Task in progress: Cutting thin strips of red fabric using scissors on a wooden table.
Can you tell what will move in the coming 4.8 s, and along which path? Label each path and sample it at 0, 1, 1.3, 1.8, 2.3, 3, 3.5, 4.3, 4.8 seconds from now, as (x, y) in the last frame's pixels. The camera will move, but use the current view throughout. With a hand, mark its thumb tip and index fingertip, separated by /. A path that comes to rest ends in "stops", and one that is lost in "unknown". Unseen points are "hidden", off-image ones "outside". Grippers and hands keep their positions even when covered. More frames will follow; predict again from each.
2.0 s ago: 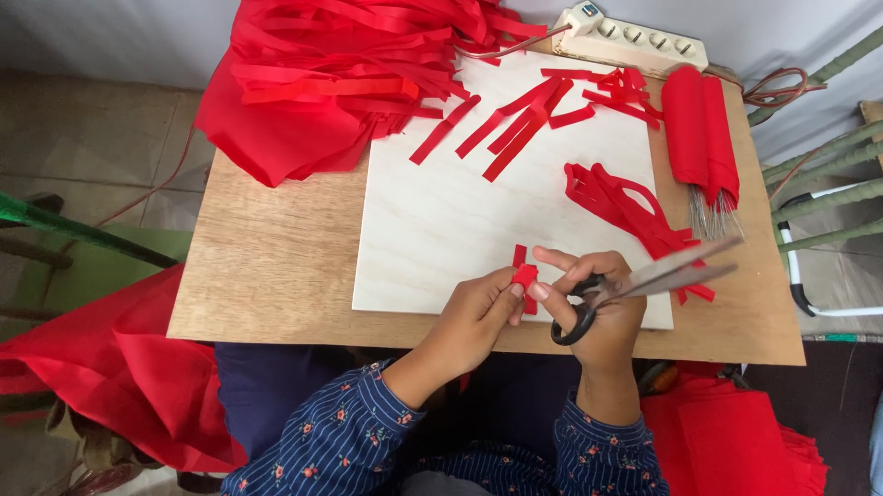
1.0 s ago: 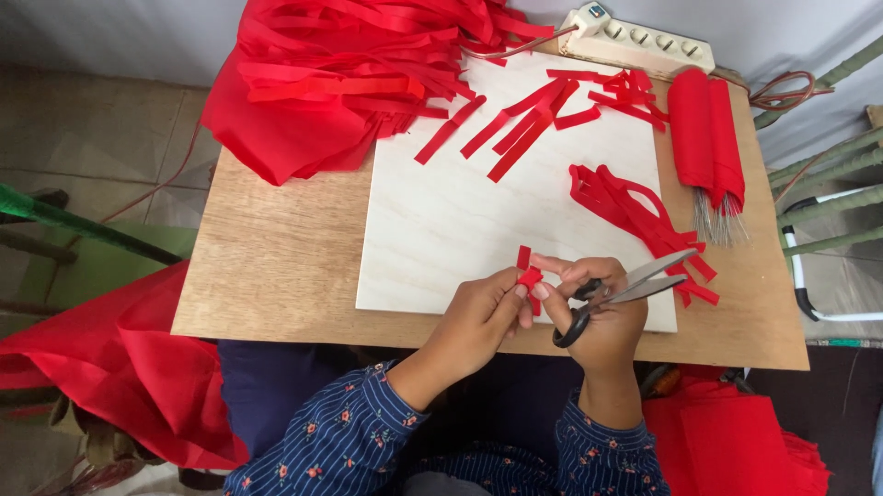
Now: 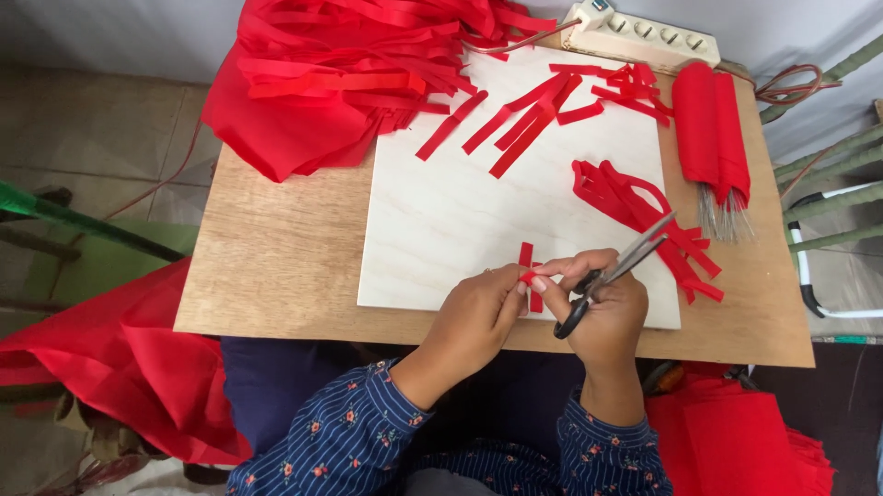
black-handled scissors: (603, 278) (598, 274) (576, 245) (612, 272) (611, 278) (678, 347) (738, 464) (601, 270) (611, 270)
bunch of red fabric strips: (528, 278) (535, 311) (492, 263) (498, 270) (496, 284) (484, 311) (471, 314) (516, 316) (521, 319)
folded red fabric strip: (537, 295) (537, 295) (537, 295) (543, 308) (539, 281) (527, 291) (572, 389) hidden hidden
left hand: (525, 286)/(531, 302) (537, 320)/(550, 334) (492, 272)/(509, 287) (506, 277)/(520, 285) (537, 294)/(530, 292) (473, 232)/(484, 236) (464, 228)/(471, 238) (532, 288)/(548, 292) (539, 296)/(548, 310)
right hand: (533, 276)/(566, 276) (543, 307)/(568, 296) (544, 278)/(563, 266) (546, 294)/(585, 287) (535, 283)/(579, 287) (573, 327)/(623, 335) (726, 486)/(768, 489) (546, 287)/(578, 289) (538, 290)/(578, 285)

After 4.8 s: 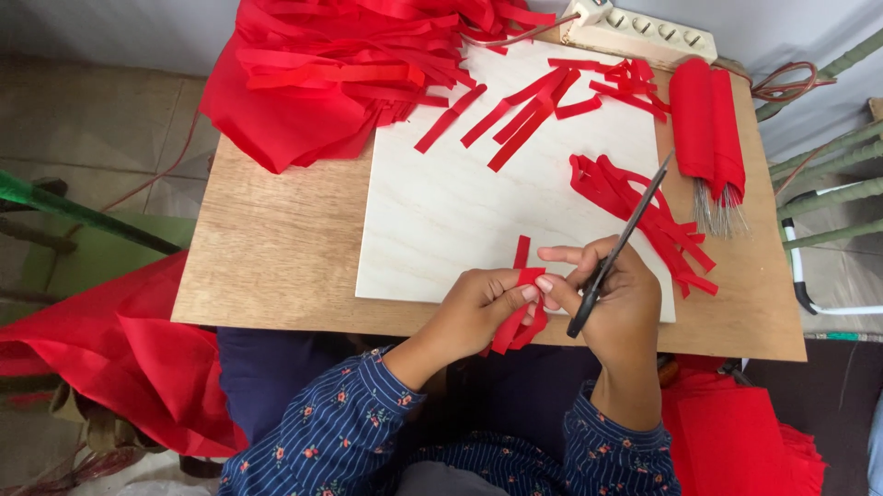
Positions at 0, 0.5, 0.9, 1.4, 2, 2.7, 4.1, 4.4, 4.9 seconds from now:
black-handled scissors: (608, 262) (623, 261) (609, 256) (627, 250) (608, 247) (620, 249) (610, 265) (611, 262) (605, 280)
bunch of red fabric strips: (519, 311) (509, 311) (517, 310) (514, 303) (517, 307) (513, 305) (492, 341) (509, 310) (515, 312)
left hand: (537, 288)/(545, 302) (514, 264)/(531, 270) (531, 274)/(545, 276) (519, 263)/(538, 266) (515, 268)/(534, 263) (524, 269)/(529, 254) (517, 270)/(537, 264) (517, 272)/(540, 261) (528, 279)/(553, 272)
right hand: (536, 282)/(576, 277) (536, 299)/(581, 287) (537, 271)/(578, 270) (542, 273)/(588, 270) (525, 269)/(568, 268) (533, 264)/(581, 267) (521, 300)/(567, 290) (529, 271)/(574, 276) (524, 268)/(568, 281)

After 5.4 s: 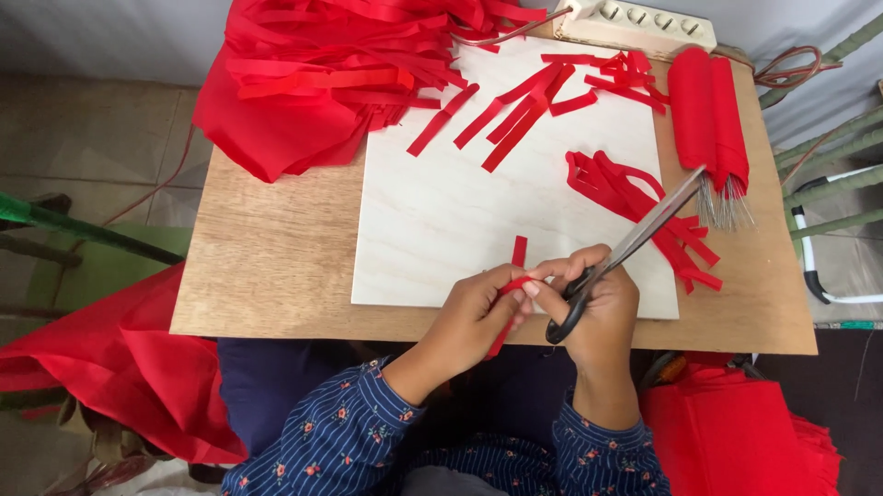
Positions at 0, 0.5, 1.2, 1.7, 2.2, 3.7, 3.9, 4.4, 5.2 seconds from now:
black-handled scissors: (607, 263) (613, 258) (621, 265) (610, 294) (521, 325) (537, 342) (538, 344) (540, 344) (541, 366)
bunch of red fabric strips: (509, 306) (526, 287) (527, 289) (514, 278) (510, 277) (522, 301) (526, 304) (529, 305) (526, 327)
left hand: (522, 292)/(542, 287) (521, 289)/(528, 306) (524, 291)/(528, 312) (508, 278)/(515, 307) (505, 278)/(510, 309) (516, 301)/(507, 335) (519, 304)/(508, 338) (522, 307)/(511, 341) (518, 322)/(506, 356)
right hand: (518, 282)/(561, 282) (526, 287)/(569, 279) (541, 291)/(579, 284) (542, 324)/(558, 314) (484, 367)/(501, 363) (511, 385)/(527, 387) (513, 394)/(526, 389) (514, 387)/(529, 390) (515, 409)/(529, 414)

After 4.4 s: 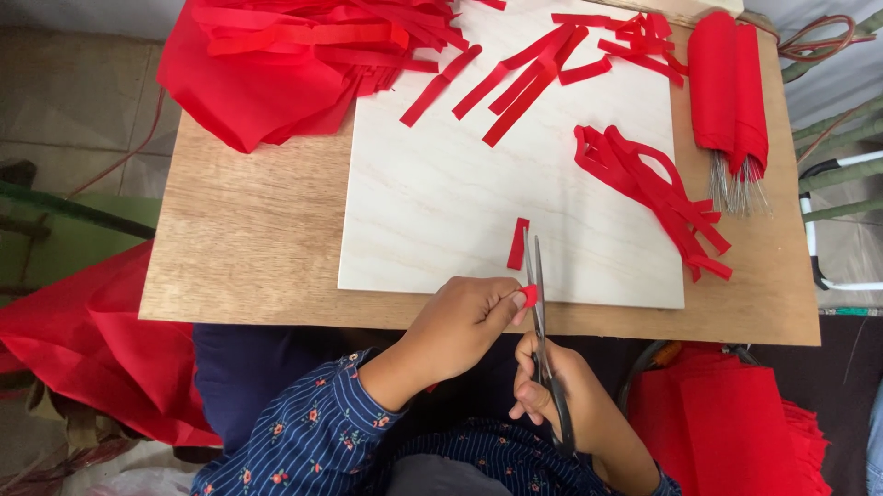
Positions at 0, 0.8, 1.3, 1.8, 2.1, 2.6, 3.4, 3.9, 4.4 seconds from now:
black-handled scissors: (539, 335) (539, 358) (534, 366) (513, 393) (490, 401) (525, 347) (865, 347) outside outside
bunch of red fabric strips: (530, 295) (526, 317) (515, 333) (485, 359) (454, 371) (452, 329) (659, 317) (810, 317) (866, 268)
left hand: (522, 296)/(509, 332) (517, 313)/(503, 349) (510, 332)/(491, 359) (474, 355)/(461, 384) (441, 367)/(429, 398) (447, 329)/(437, 359) (602, 341)/(595, 361) (561, 402)/(554, 420) (524, 394)/(524, 401)
right hand: (511, 382)/(526, 383) (511, 403)/(525, 407) (511, 423)/(534, 421) (496, 453)/(525, 443) (484, 463)/(510, 446) (482, 392)/(502, 386) (741, 300)/(800, 331) outside outside/(866, 176)

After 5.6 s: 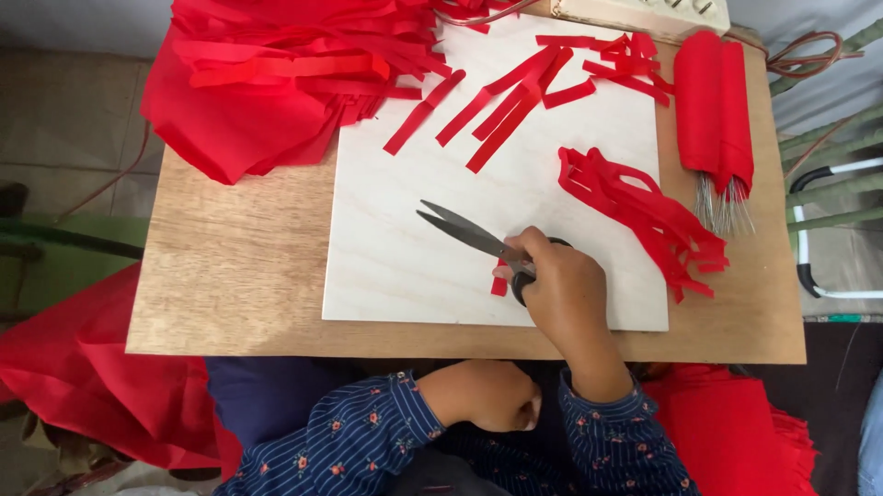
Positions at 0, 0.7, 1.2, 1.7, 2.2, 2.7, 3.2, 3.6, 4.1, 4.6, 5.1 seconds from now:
black-handled scissors: (508, 254) (618, 277) (626, 310) (672, 373) (566, 414) (456, 149) (453, 258) (554, 247) (456, 219) (491, 250) (503, 287)
folded red fabric strip: (501, 277) (522, 289) (514, 296) (495, 283) (457, 299) (376, 249) (370, 267) (404, 287) (404, 267) (406, 294) (428, 292)
long red fabric strip: (484, 95) (484, 95) (484, 95) (484, 95) (484, 95) (484, 95) (458, 176) (477, 239) (466, 238) (476, 280) (465, 269)
left hand: (529, 422)/(530, 431) (522, 307)/(525, 291) (499, 263)/(491, 252) (415, 205)/(419, 203) (415, 202)/(419, 191) (269, 183)/(276, 168) (286, 190)/(296, 176) (434, 173)/(435, 170) (432, 184)/(427, 182) (450, 218)/(452, 223) (463, 206)/(464, 204)
right hand: (506, 268)/(512, 244) (526, 290)/(579, 291) (536, 320)/(587, 324) (570, 353)/(620, 366) (505, 411)/(547, 416) (466, 191)/(468, 169) (460, 295)/(469, 270) (521, 291)/(541, 276) (467, 241)/(472, 230) (476, 254)/(494, 255) (473, 273)/(498, 280)

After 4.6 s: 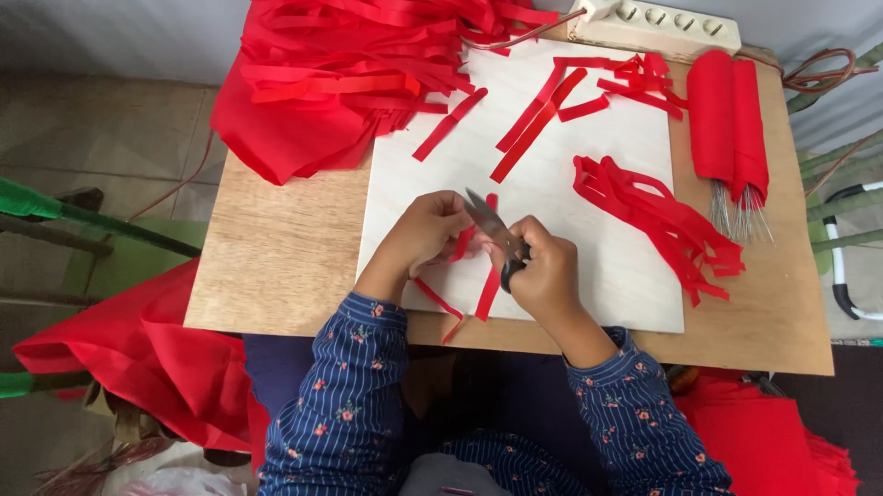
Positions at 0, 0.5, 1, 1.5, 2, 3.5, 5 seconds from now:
black-handled scissors: (508, 245) (518, 277) (493, 218) (514, 232) (496, 242) (496, 380) (532, 354)
folded red fabric strip: (429, 289) (449, 285) (434, 250) (426, 256) (421, 260) (459, 278) (461, 291)
long red fabric strip: (493, 269) (483, 257) (449, 206) (448, 225) (442, 250) (466, 271) (483, 285)
long red fabric strip: (535, 127) (535, 127) (535, 127) (535, 127) (535, 127) (478, 284) (494, 298)
long red fabric strip: (531, 113) (531, 113) (531, 113) (531, 113) (531, 113) (531, 113) (499, 272)
left hand: (471, 218)/(473, 223) (482, 203)/(483, 202) (418, 154)/(387, 127) (413, 150)/(416, 133) (403, 150)/(419, 146) (461, 187)/(473, 186) (478, 206)/(488, 208)
right hand: (494, 249)/(511, 249) (490, 265)/(513, 269) (459, 262)/(483, 253) (478, 268)/(494, 265) (481, 276)/(493, 270) (490, 346)/(504, 365) (523, 321)/(540, 334)

